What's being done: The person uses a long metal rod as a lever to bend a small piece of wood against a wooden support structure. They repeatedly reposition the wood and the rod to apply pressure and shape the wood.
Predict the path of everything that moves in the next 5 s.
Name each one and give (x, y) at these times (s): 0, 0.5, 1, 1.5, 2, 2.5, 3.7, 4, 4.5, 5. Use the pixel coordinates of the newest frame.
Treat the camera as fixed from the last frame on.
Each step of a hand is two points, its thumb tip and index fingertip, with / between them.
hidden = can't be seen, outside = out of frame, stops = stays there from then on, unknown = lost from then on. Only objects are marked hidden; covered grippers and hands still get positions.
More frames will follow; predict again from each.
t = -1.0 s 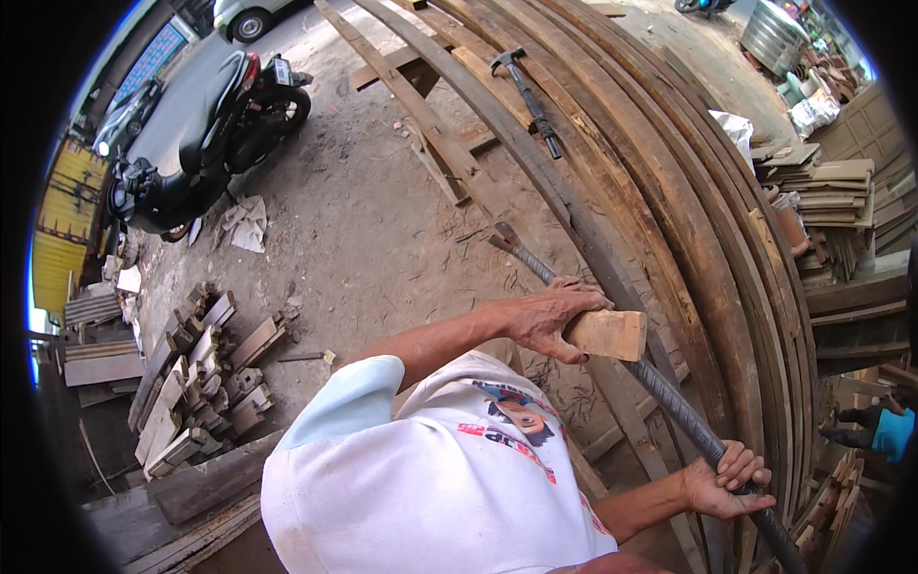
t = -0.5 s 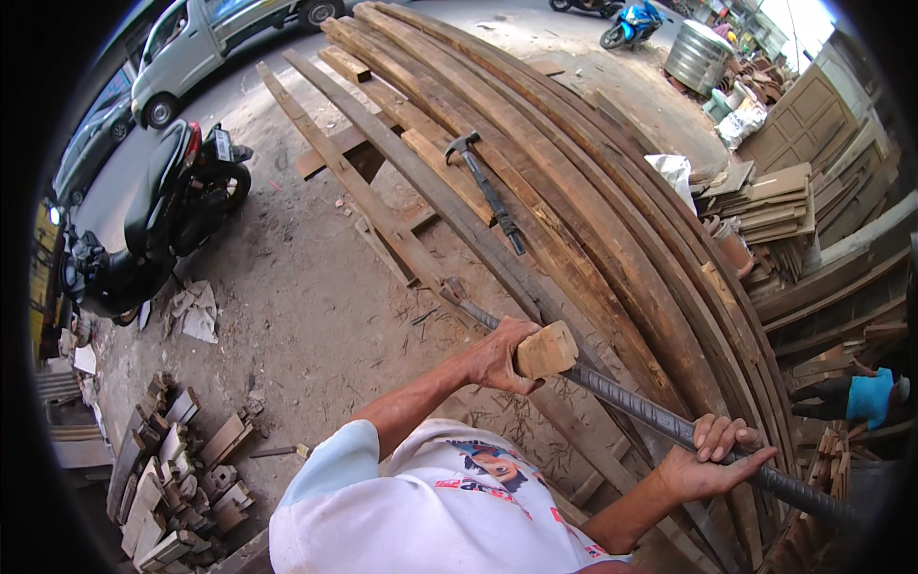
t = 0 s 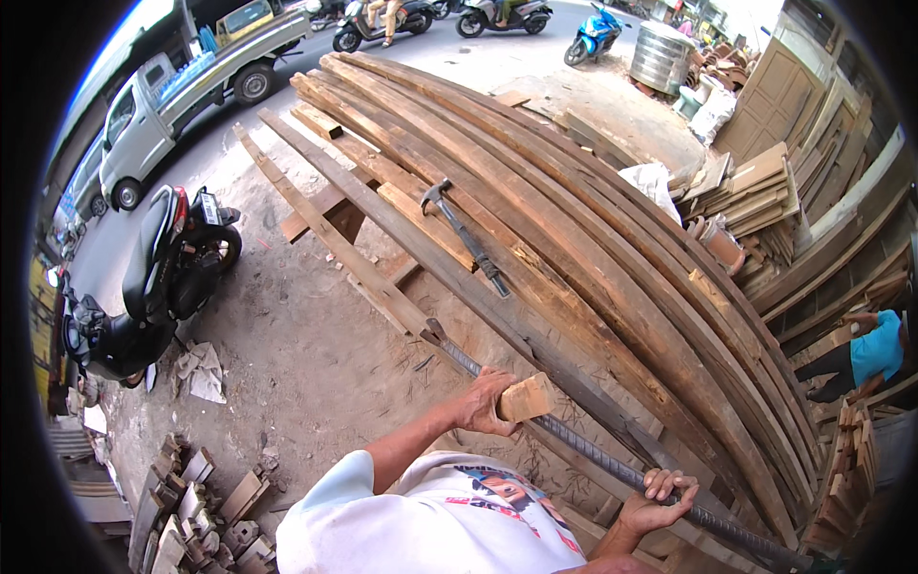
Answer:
long ribbed metal crowbar: (571, 439) (594, 444) (573, 445) (573, 448) (564, 445) (562, 440) (560, 422) (554, 431) (565, 421) (564, 418)
small wooden block: (522, 399) (545, 406) (546, 412) (540, 403) (540, 409) (540, 404) (465, 412) (462, 424) (476, 414) (461, 361)
left hand: (515, 427)/(518, 396) (533, 437)/(535, 399) (538, 436)/(540, 401) (529, 437)/(535, 400) (528, 441)/(529, 409) (532, 437)/(538, 397) (483, 429)/(456, 397) (471, 445)/(448, 416) (468, 445)/(459, 406) (457, 391)/(437, 378)
right hand: (702, 489)/(677, 483) (786, 525)/(774, 524) (758, 537)/(736, 540) (736, 524)/(724, 528) (641, 526)/(658, 510) (671, 517)/(678, 500) (614, 471)/(630, 463) (605, 485)/(619, 479) (642, 502)/(662, 487) (660, 500)/(679, 477)

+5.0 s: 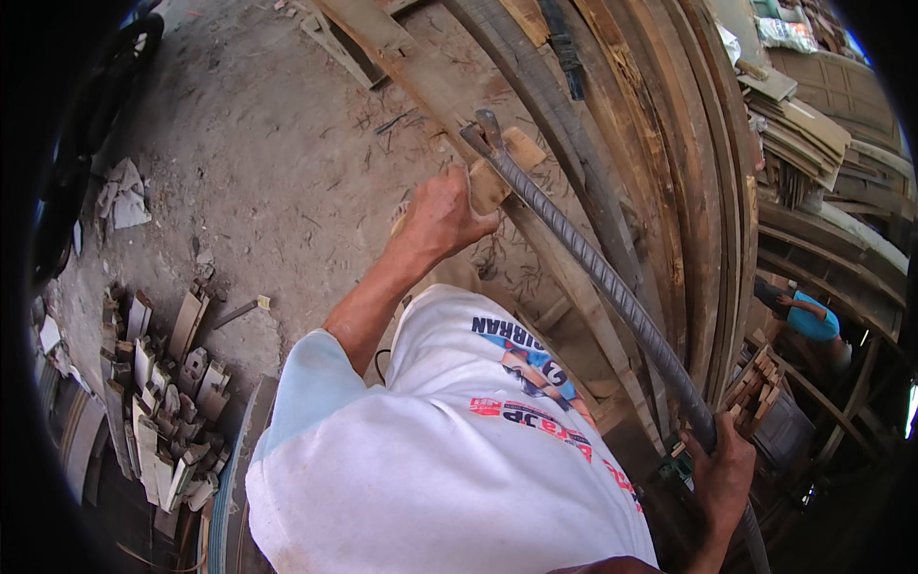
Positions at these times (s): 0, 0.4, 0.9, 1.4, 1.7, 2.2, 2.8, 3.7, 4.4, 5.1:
long ribbed metal crowbar: (620, 297) (616, 313) (558, 335) (511, 311) (490, 324) (513, 325) (516, 273) (583, 304) (664, 247) (571, 286)
small wooden block: (501, 171) (507, 180) (488, 182) (481, 184) (448, 164) (447, 155) (515, 131) (616, 291) (639, 228) (570, 259)
left hand: (488, 213)/(458, 185) (493, 225)/(465, 188) (482, 222)/(452, 189) (483, 223)/(463, 197) (456, 211)/(423, 172) (447, 197)/(427, 150) (473, 169)/(502, 109) (585, 303)/(625, 261) (576, 257)/(630, 196) (533, 273)/(565, 230)
right hand: (689, 441)/(714, 434) (671, 450)/(695, 439) (649, 473)/(662, 462) (583, 405)/(592, 395) (550, 400)/(561, 393) (548, 391)/(560, 386) (543, 367)/(552, 361) (588, 366)/(598, 358) (740, 411)/(775, 365) (628, 408)/(644, 401)

